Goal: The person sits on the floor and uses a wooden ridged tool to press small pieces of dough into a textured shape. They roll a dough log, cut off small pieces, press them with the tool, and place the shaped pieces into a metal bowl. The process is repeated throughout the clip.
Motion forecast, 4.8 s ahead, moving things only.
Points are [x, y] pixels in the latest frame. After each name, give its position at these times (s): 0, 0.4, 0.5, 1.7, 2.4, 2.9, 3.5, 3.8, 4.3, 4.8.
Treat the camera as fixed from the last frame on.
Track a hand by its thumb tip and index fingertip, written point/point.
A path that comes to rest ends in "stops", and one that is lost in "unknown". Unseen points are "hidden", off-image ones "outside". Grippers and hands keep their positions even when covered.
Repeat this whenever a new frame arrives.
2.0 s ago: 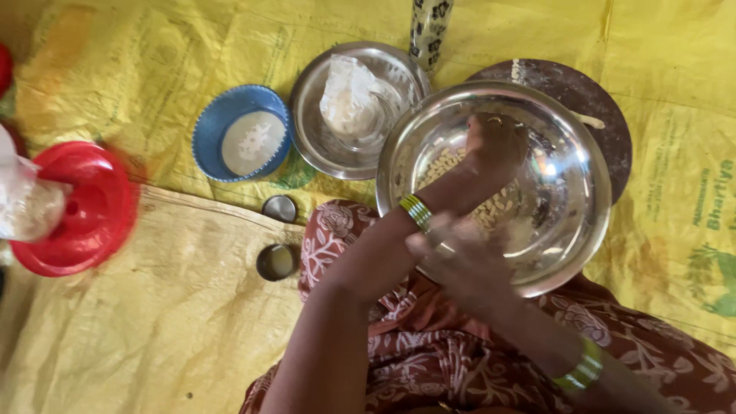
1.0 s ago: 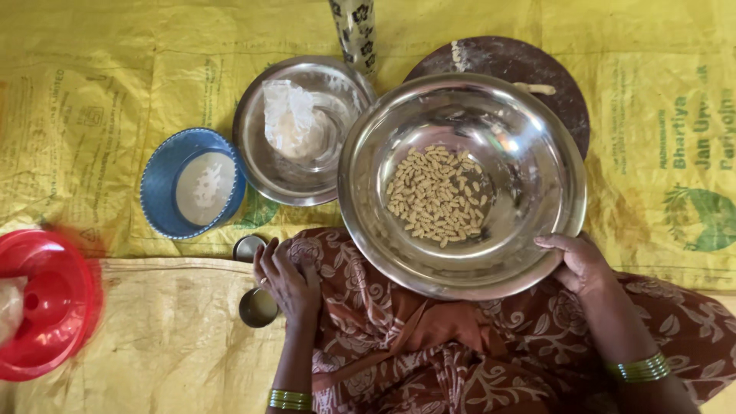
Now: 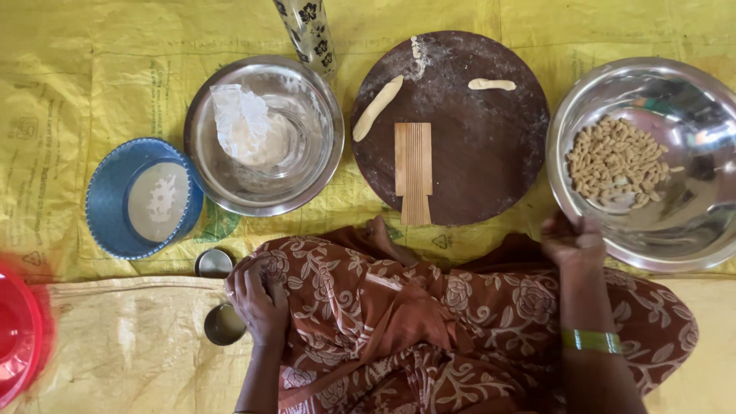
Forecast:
large steel bowl of shaped dough pieces: [655, 164] [666, 190] stops
thin dough log: [492, 84] [492, 84] [477, 110] hidden outside outside outside outside [431, 362] [445, 238]
left hand: [271, 276]/[262, 262] [276, 277]/[272, 267] [274, 274]/[268, 263] [521, 321]/[519, 249] [499, 264]/[492, 217] [508, 287]/[492, 203] [559, 327]/[507, 213] [457, 224]/[421, 153] [393, 212]/[471, 169] [427, 203]/[491, 196]
right hand: [581, 208]/[571, 210] [475, 142]/[473, 133] [471, 123]/[475, 112] [529, 205]/[498, 143] [562, 242]/[489, 211] [555, 206]/[508, 178] [604, 220]/[508, 176] [495, 246]/[474, 211] [533, 186]/[504, 124] [478, 151]/[482, 121]

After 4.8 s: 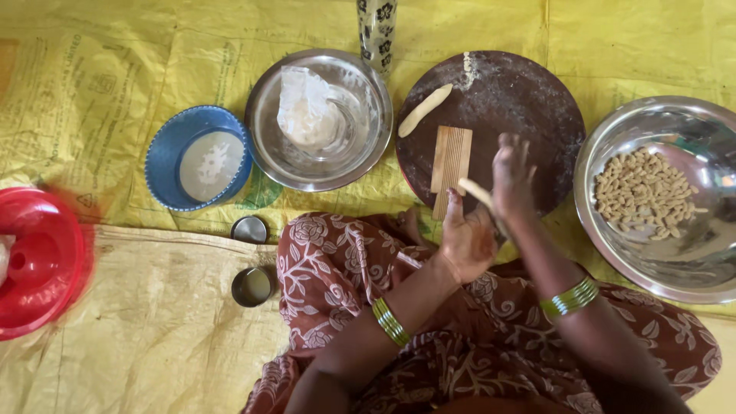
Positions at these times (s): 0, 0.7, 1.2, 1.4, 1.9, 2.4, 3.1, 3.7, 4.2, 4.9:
thin dough log: [480, 194] [458, 201] [472, 211] [447, 228] [502, 191] [438, 212] [492, 224] [489, 273] [551, 286] [645, 299]
left hand: [447, 195]/[508, 198] [410, 188]/[466, 175] [452, 202]/[495, 197] [436, 182]/[473, 164] [448, 202]/[489, 202] [399, 189]/[461, 170] [447, 200]/[481, 187] [528, 263]/[506, 225] [601, 304]/[566, 228] [668, 383]/[610, 274]
right hand: [503, 151]/[509, 127] [496, 148]/[465, 145] [504, 175]/[506, 146] [486, 218]/[473, 180] [489, 183]/[519, 157] [463, 236]/[464, 229] [507, 183]/[516, 147] [587, 210]/[549, 170] [679, 262]/[619, 192] outside/[676, 150]

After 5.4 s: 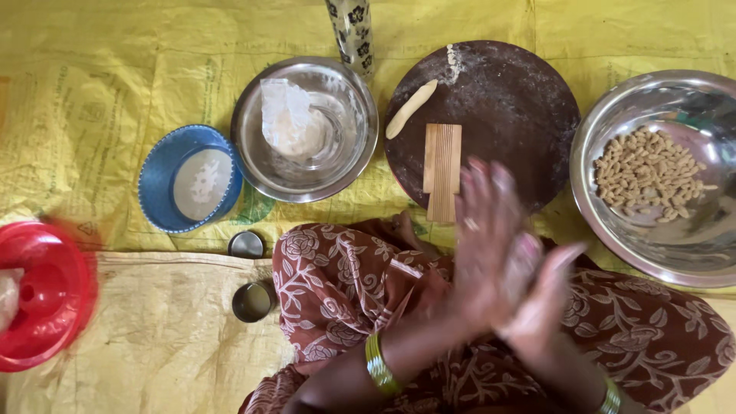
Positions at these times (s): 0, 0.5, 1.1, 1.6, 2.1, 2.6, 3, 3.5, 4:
thin dough log: [507, 265] [408, 240] [493, 247] [440, 243] [462, 232] [437, 222] [467, 214] [452, 219] [419, 218]
left hand: [540, 232]/[498, 160] [444, 217]/[411, 144] [465, 236]/[513, 244] [442, 244]/[475, 203] [432, 219]/[471, 206] [420, 207]/[463, 207] [432, 195]/[481, 198] [424, 210]/[469, 201] [401, 171]/[426, 140]
right hand: [591, 252]/[507, 199] [494, 269]/[462, 227] [482, 199]/[486, 187] [434, 210]/[468, 177] [486, 202]/[494, 163] [450, 195]/[463, 159] [489, 168]/[490, 134] [494, 173]/[494, 158] [473, 247]/[437, 227]

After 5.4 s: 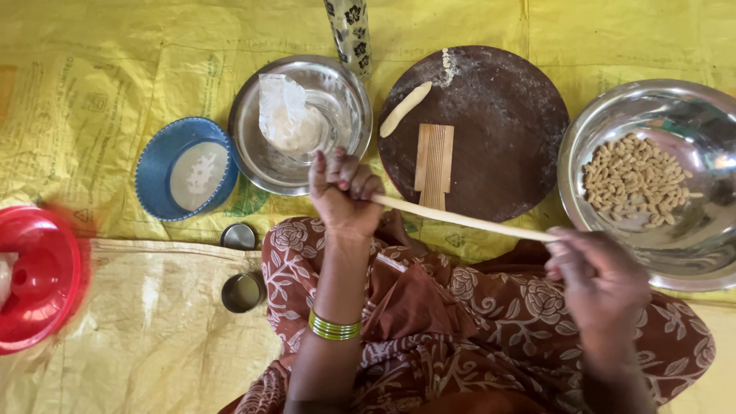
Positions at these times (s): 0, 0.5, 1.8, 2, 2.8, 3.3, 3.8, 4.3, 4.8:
thin dough log: [462, 220] [496, 229] [455, 257] [459, 252] [467, 254] [430, 193] [453, 181] hidden hidden
small dough ball: hidden hidden hidden hidden hidden [493, 235] [425, 233] hidden hidden
left hand: [319, 153]/[335, 160] [459, 229]/[466, 214] [459, 262]/[458, 265] [471, 255]/[459, 257] [468, 257]/[458, 252] [422, 201]/[436, 194] [385, 177]/[456, 163] [405, 223]/[460, 190] [457, 215]/[430, 184]
right hand: [564, 241]/[562, 236] [517, 251]/[517, 238] [472, 263]/[483, 249] [484, 260]/[492, 248] [484, 268]/[480, 270] [498, 247]/[492, 236] [451, 221]/[438, 210] [439, 238]/[436, 165] [458, 226]/[444, 188]

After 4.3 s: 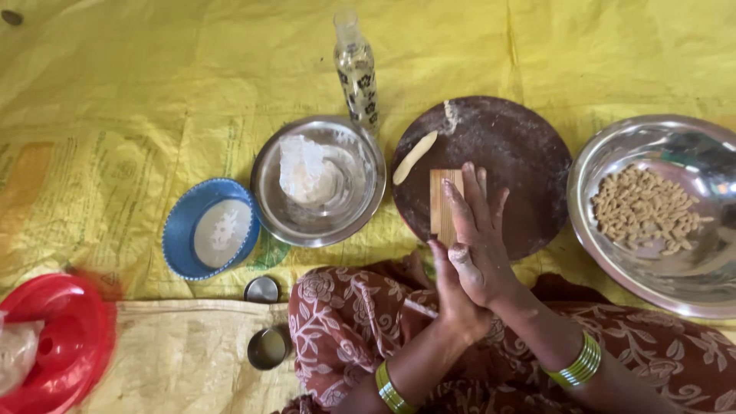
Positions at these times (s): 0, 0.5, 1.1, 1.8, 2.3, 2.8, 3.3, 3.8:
thin dough log: hidden hidden [400, 255] [433, 248] [448, 257] [465, 267] [452, 247] [466, 216]
small dough ball: hidden hidden [499, 228] [478, 167] stops
left hand: [419, 251]/[466, 216] [467, 239]/[439, 212] [383, 233]/[397, 220] [433, 252]/[436, 242] [472, 266]/[456, 226] [462, 268]/[447, 224] [408, 219]/[454, 215] [394, 209]/[462, 186]
right hand: [457, 260]/[447, 193] [470, 249]/[453, 215] [505, 229]/[499, 224] [503, 239]/[500, 235] [477, 276]/[476, 255] [485, 273]/[488, 263] [495, 259]/[494, 253] [465, 276]/[443, 257]

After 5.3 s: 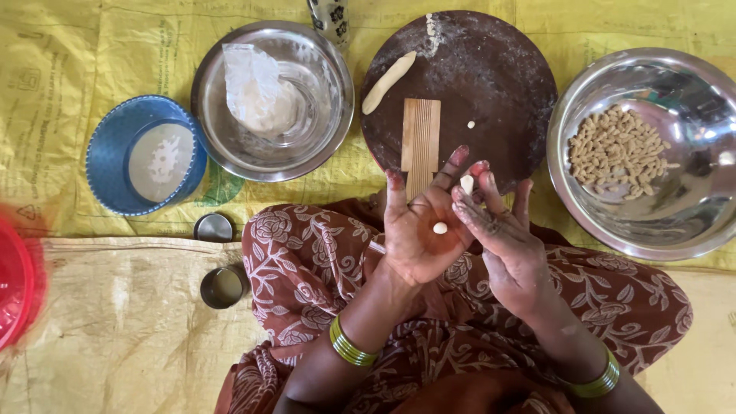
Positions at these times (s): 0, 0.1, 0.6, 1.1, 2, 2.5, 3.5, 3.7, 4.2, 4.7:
thin dough log: [467, 186] [466, 194] [431, 221] [430, 220] hidden hidden [479, 206] [467, 221] [486, 207] [474, 200]
small dough ball: [440, 228] [444, 220] [463, 181] [483, 140] stops
left hand: [379, 172]/[463, 164] [378, 169]/[463, 161] [405, 194]/[430, 183] [427, 205]/[431, 192] [482, 246]/[461, 197] [482, 249]/[461, 194] [391, 192]/[468, 171] [388, 190]/[465, 172] [400, 194]/[474, 178] [393, 185]/[474, 173]
right hand: [467, 231]/[447, 217] [456, 236]/[437, 227] [464, 197]/[469, 193] [526, 158]/[528, 151] [490, 256]/[492, 233] [488, 257]/[494, 246] [455, 252]/[439, 238] [467, 272]/[446, 259] [474, 259]/[452, 239] [479, 243]/[457, 227]

